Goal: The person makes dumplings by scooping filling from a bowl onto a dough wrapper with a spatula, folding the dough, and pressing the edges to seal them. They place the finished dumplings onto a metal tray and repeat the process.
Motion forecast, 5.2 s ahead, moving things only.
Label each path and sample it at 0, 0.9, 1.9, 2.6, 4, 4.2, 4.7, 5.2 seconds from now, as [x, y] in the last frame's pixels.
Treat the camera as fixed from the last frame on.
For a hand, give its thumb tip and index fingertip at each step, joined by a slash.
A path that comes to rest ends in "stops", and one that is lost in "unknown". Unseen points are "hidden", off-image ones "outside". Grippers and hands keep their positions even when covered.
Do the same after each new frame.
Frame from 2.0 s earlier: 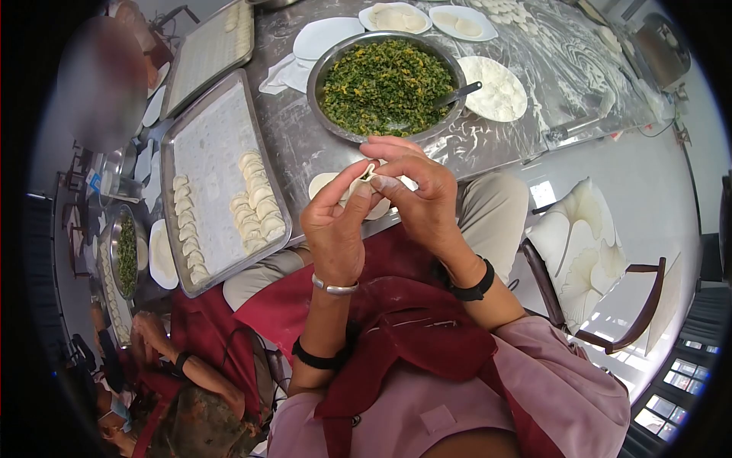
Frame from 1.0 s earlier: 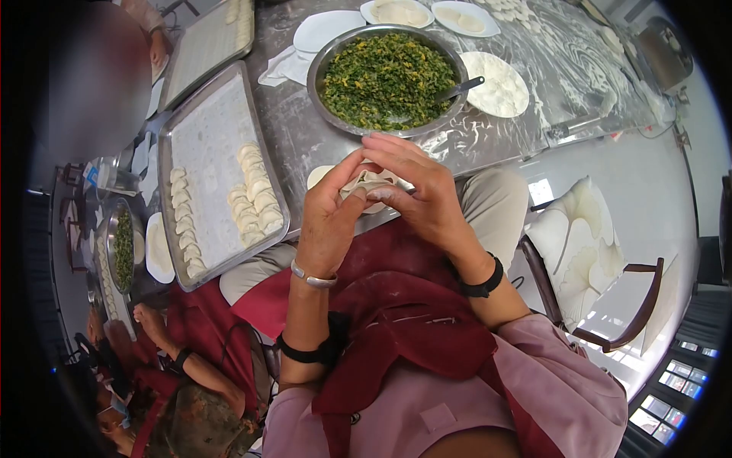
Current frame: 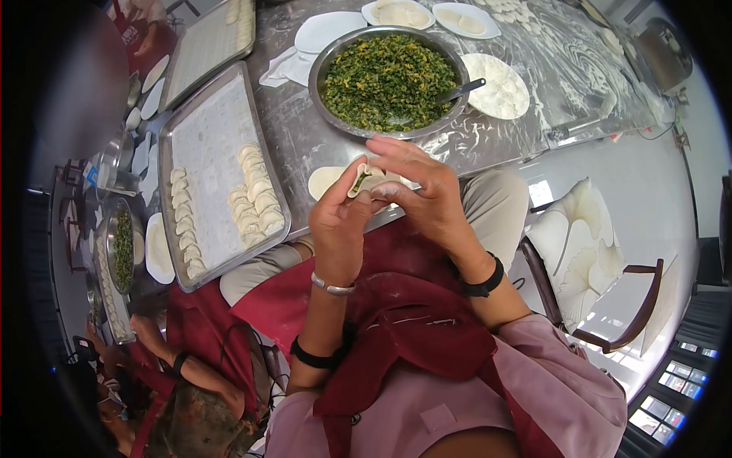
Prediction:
filled dough dumpling: [369, 181] [361, 185] [366, 188] [374, 196] [367, 199] [372, 195] [375, 200] [371, 209]
left hand: [370, 191]/[363, 157] [365, 193]/[359, 159] [366, 192]/[363, 162] [371, 198]/[371, 170] [374, 201]/[371, 171] [373, 200]/[371, 171] [379, 208]/[380, 174] [384, 211]/[375, 166]
right hand: [379, 190]/[373, 164] [366, 198]/[364, 152] [369, 195]/[360, 166] [419, 164]/[437, 135] [379, 201]/[371, 183] [379, 200]/[370, 179] [382, 208]/[373, 190] [381, 212]/[370, 200]

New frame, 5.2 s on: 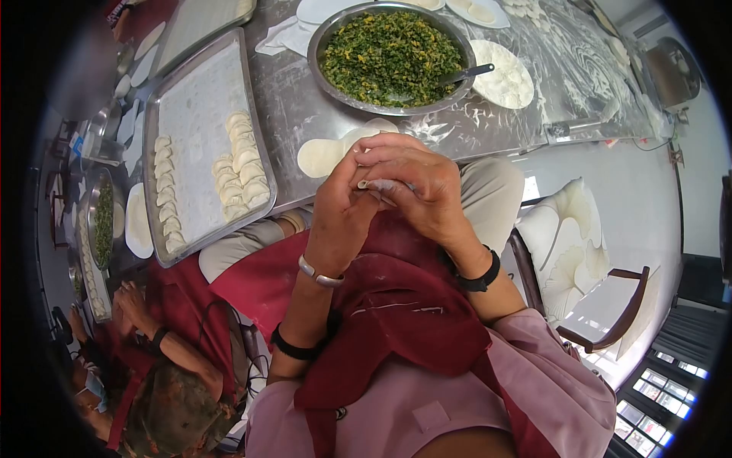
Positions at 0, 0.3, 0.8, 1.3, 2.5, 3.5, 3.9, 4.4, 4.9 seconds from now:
filled dough dumpling: [367, 184] [371, 183] [380, 180] [388, 204] [368, 177] [368, 185] [363, 185] [364, 200] [365, 220]
left hand: [381, 188]/[375, 140] [382, 186]/[369, 140] [381, 186]/[385, 148] [380, 197]/[385, 162] [327, 175]/[358, 149] [350, 187]/[363, 148] [346, 186]/[363, 150] [333, 191]/[365, 164] [322, 201]/[366, 187]
right hand: [377, 189]/[367, 175] [379, 183]/[368, 167] [377, 185]/[368, 164] [372, 194]/[366, 182] [361, 181]/[356, 135] [378, 173]/[374, 161] [374, 181]/[368, 149] [370, 189]/[362, 175] [371, 218]/[358, 207]

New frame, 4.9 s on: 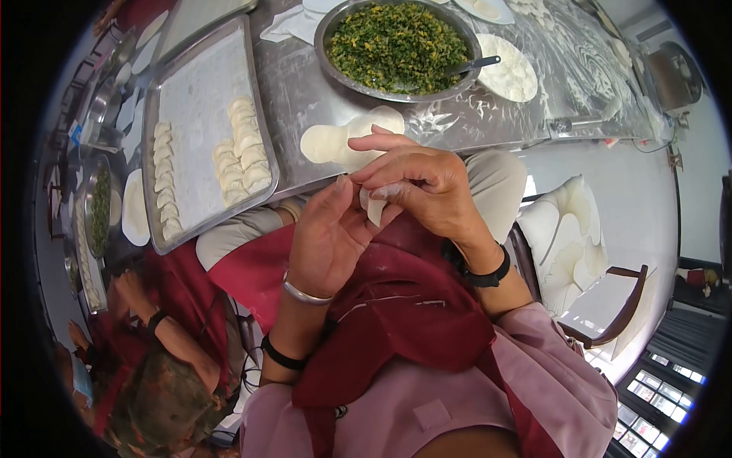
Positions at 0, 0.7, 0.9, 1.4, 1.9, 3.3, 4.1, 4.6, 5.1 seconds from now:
filled dough dumpling: [373, 202] [351, 189] [346, 210] [356, 277] [386, 344] [447, 379] [439, 380] stops
left hand: [329, 180]/[374, 168] [358, 206]/[360, 166] [353, 223]/[347, 181] [361, 284]/[356, 240] [390, 344]/[397, 321] [445, 378]/[454, 355] [445, 378]/[453, 360] [451, 392]/[456, 354] [425, 402]/[459, 354]
right hand: [379, 199]/[366, 187] [363, 189]/[358, 177] [359, 213]/[351, 197] [363, 274]/[357, 266] [386, 338]/[380, 336] [432, 394]/[431, 392] [432, 397]/[427, 388] [433, 373]/[429, 376] [432, 370]/[428, 362]

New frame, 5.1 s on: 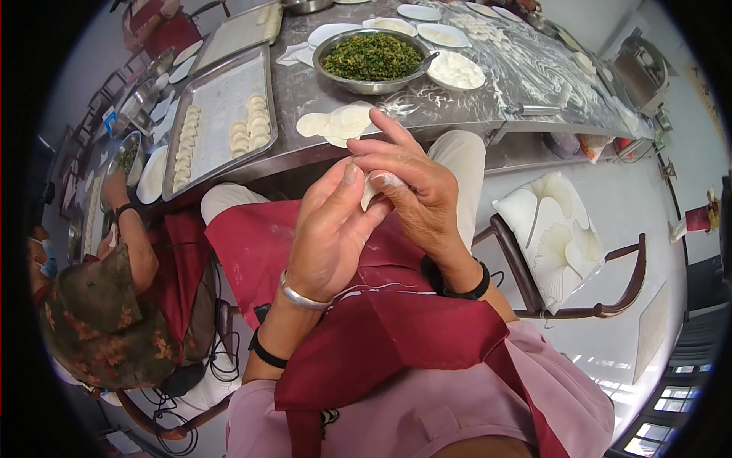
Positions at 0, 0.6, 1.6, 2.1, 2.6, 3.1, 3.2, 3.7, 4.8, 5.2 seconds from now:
filled dough dumpling: [369, 191] [365, 186] [369, 182] [369, 184] [369, 193] [371, 203] [373, 186] [374, 181] [385, 181] [381, 180]
left hand: [344, 162]/[383, 150] [329, 158]/[373, 146] [329, 165]/[378, 143] [336, 161]/[379, 144] [343, 164]/[381, 152] [350, 167]/[388, 161] [349, 163]/[388, 158] [350, 160]/[392, 164] [386, 192]/[395, 169] [394, 197]/[396, 167]
right hand: [366, 187]/[356, 159] [358, 188]/[358, 149] [377, 175]/[375, 152] [375, 177]/[369, 158] [373, 188]/[365, 173] [373, 195]/[364, 178] [378, 185]/[371, 169] [378, 180]/[371, 167] [374, 201]/[365, 164] [374, 210]/[364, 171]

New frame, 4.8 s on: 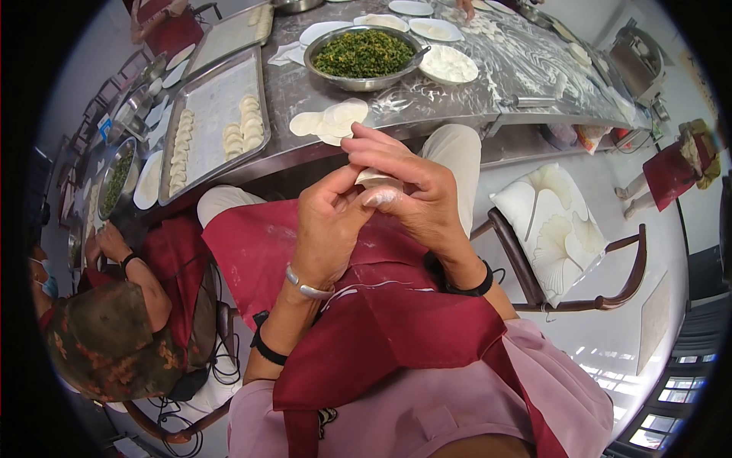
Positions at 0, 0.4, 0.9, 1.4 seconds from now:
filled dough dumpling: [375, 179] [370, 178] [364, 178] [363, 190]
left hand: [377, 190]/[385, 166] [384, 195]/[386, 164] [385, 190]/[384, 150] [344, 163]/[379, 155]

